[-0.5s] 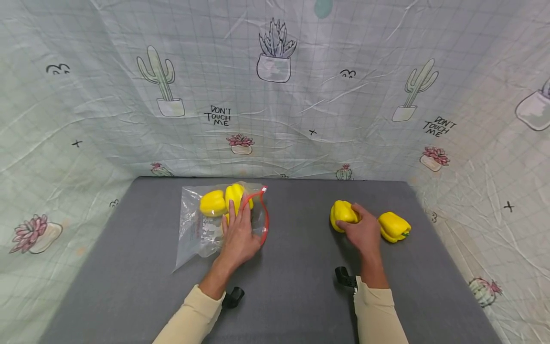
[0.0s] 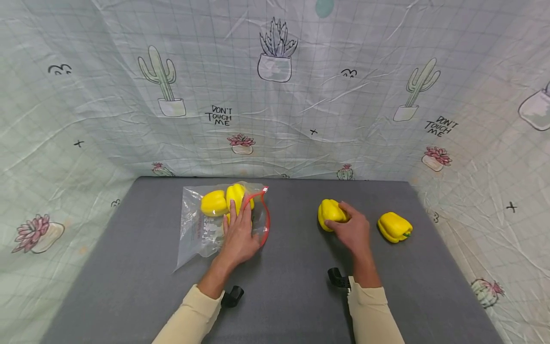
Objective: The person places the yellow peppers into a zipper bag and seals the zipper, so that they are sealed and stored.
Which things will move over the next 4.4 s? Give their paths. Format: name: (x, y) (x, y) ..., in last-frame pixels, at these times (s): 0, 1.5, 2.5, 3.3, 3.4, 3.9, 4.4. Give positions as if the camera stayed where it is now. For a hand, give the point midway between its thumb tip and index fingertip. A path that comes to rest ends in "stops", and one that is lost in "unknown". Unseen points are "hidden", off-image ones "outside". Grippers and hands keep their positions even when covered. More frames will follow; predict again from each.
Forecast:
yellow bell pepper: (331, 215) (293, 217) (277, 223) (267, 226) (267, 226) (263, 226) (259, 225)
right hand: (334, 212) (297, 216) (279, 221) (268, 224) (268, 224) (263, 224) (264, 221)

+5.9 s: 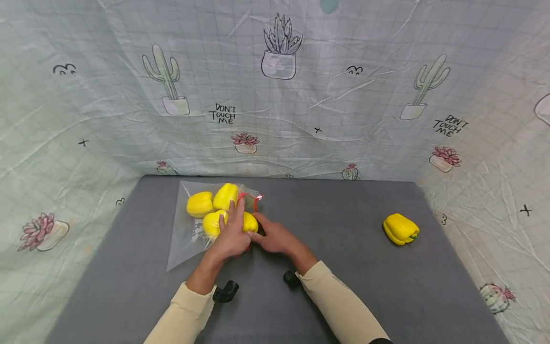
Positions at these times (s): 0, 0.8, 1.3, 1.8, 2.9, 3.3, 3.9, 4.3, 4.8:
yellow bell pepper: (246, 225) (235, 222) (227, 221) (221, 227) (215, 229) stops
yellow bell pepper: (214, 225) (207, 226) (203, 228) (196, 227) (191, 226) stops
right hand: (246, 224) (241, 223) (238, 223) (238, 229) (255, 215) (329, 188) (406, 205) (400, 224) (398, 225)

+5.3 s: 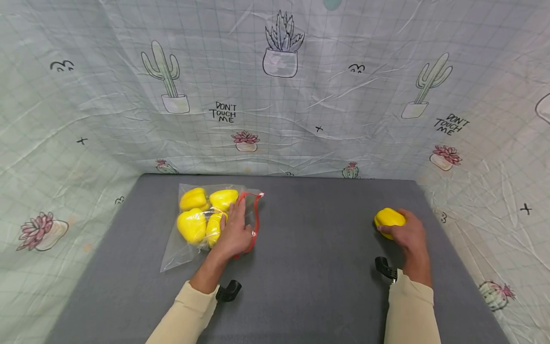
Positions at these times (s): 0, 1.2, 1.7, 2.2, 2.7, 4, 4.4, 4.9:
yellow bell pepper: (389, 222) (364, 214) (349, 212) (337, 212) (328, 214) (294, 220) (283, 223) (263, 224)
right hand: (391, 221) (363, 212) (347, 211) (336, 211) (326, 213) (291, 221) (279, 223) (257, 226)

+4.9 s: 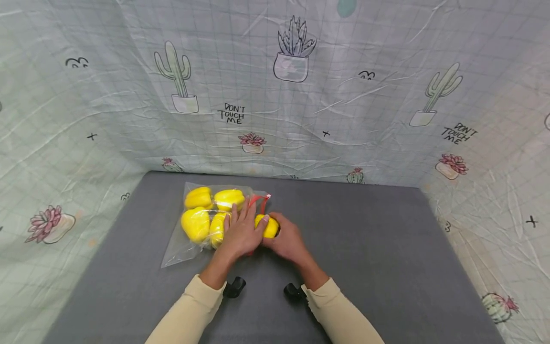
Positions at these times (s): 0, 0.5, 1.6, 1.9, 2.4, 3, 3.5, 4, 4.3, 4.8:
clear zipper bag with red seal: (213, 221) (210, 220) (209, 221) (208, 220) (206, 217) (204, 214) stops
yellow bell pepper: (219, 228) (219, 228) (219, 228) (219, 228) (208, 223) (205, 219) (204, 217) (205, 212) stops
yellow bell pepper: (267, 226) (257, 230) (250, 226) (249, 225) (230, 222) (229, 218) (237, 218) (233, 223) stops
yellow bell pepper: (229, 200) (229, 200) (229, 200) (229, 200) (227, 198) (226, 195) (226, 194) (223, 189) stops
yellow bell pepper: (196, 224) (196, 224) (196, 224) (196, 224) (184, 215) (183, 211) stops
left hand: (259, 211) (255, 210) (252, 209) (253, 210) (255, 210) (258, 213) (248, 206) (248, 186) (257, 189) (260, 191)
right hand: (261, 228) (251, 230) (247, 232) (249, 231) (245, 228) (245, 226) (242, 227) (239, 228) (242, 226) (261, 209)

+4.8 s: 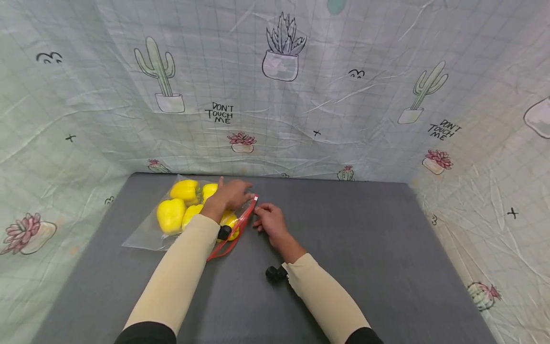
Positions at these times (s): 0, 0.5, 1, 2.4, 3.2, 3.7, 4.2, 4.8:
clear zipper bag with red seal: (192, 217) (192, 216) (198, 218) (222, 218) stops
yellow bell pepper: (192, 217) (192, 216) (199, 218) (236, 232) stops
yellow bell pepper: (229, 225) (230, 223) (236, 220) (261, 229) (261, 230) (251, 228) stops
yellow bell pepper: (185, 191) (185, 191) (189, 193) (204, 196) stops
yellow bell pepper: (211, 192) (212, 192) (215, 196) (242, 193) (244, 195) stops
yellow bell pepper: (171, 215) (171, 215) (177, 218) (195, 220) stops
left hand: (251, 191) (249, 194) (251, 184) (263, 179) (261, 177) (263, 180) (262, 182) (255, 176)
right hand: (253, 209) (248, 207) (247, 210) (265, 185) (266, 200) (264, 197) (264, 207) (266, 226)

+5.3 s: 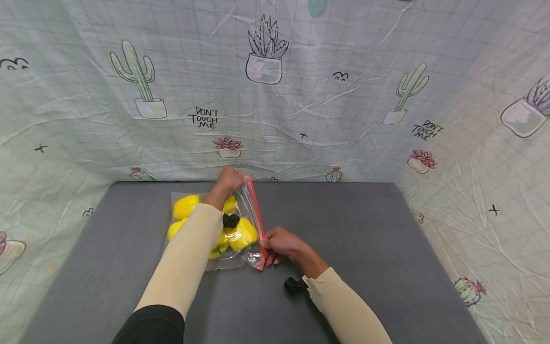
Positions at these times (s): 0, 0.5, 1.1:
right hand: (261, 249) (271, 268) (268, 241)

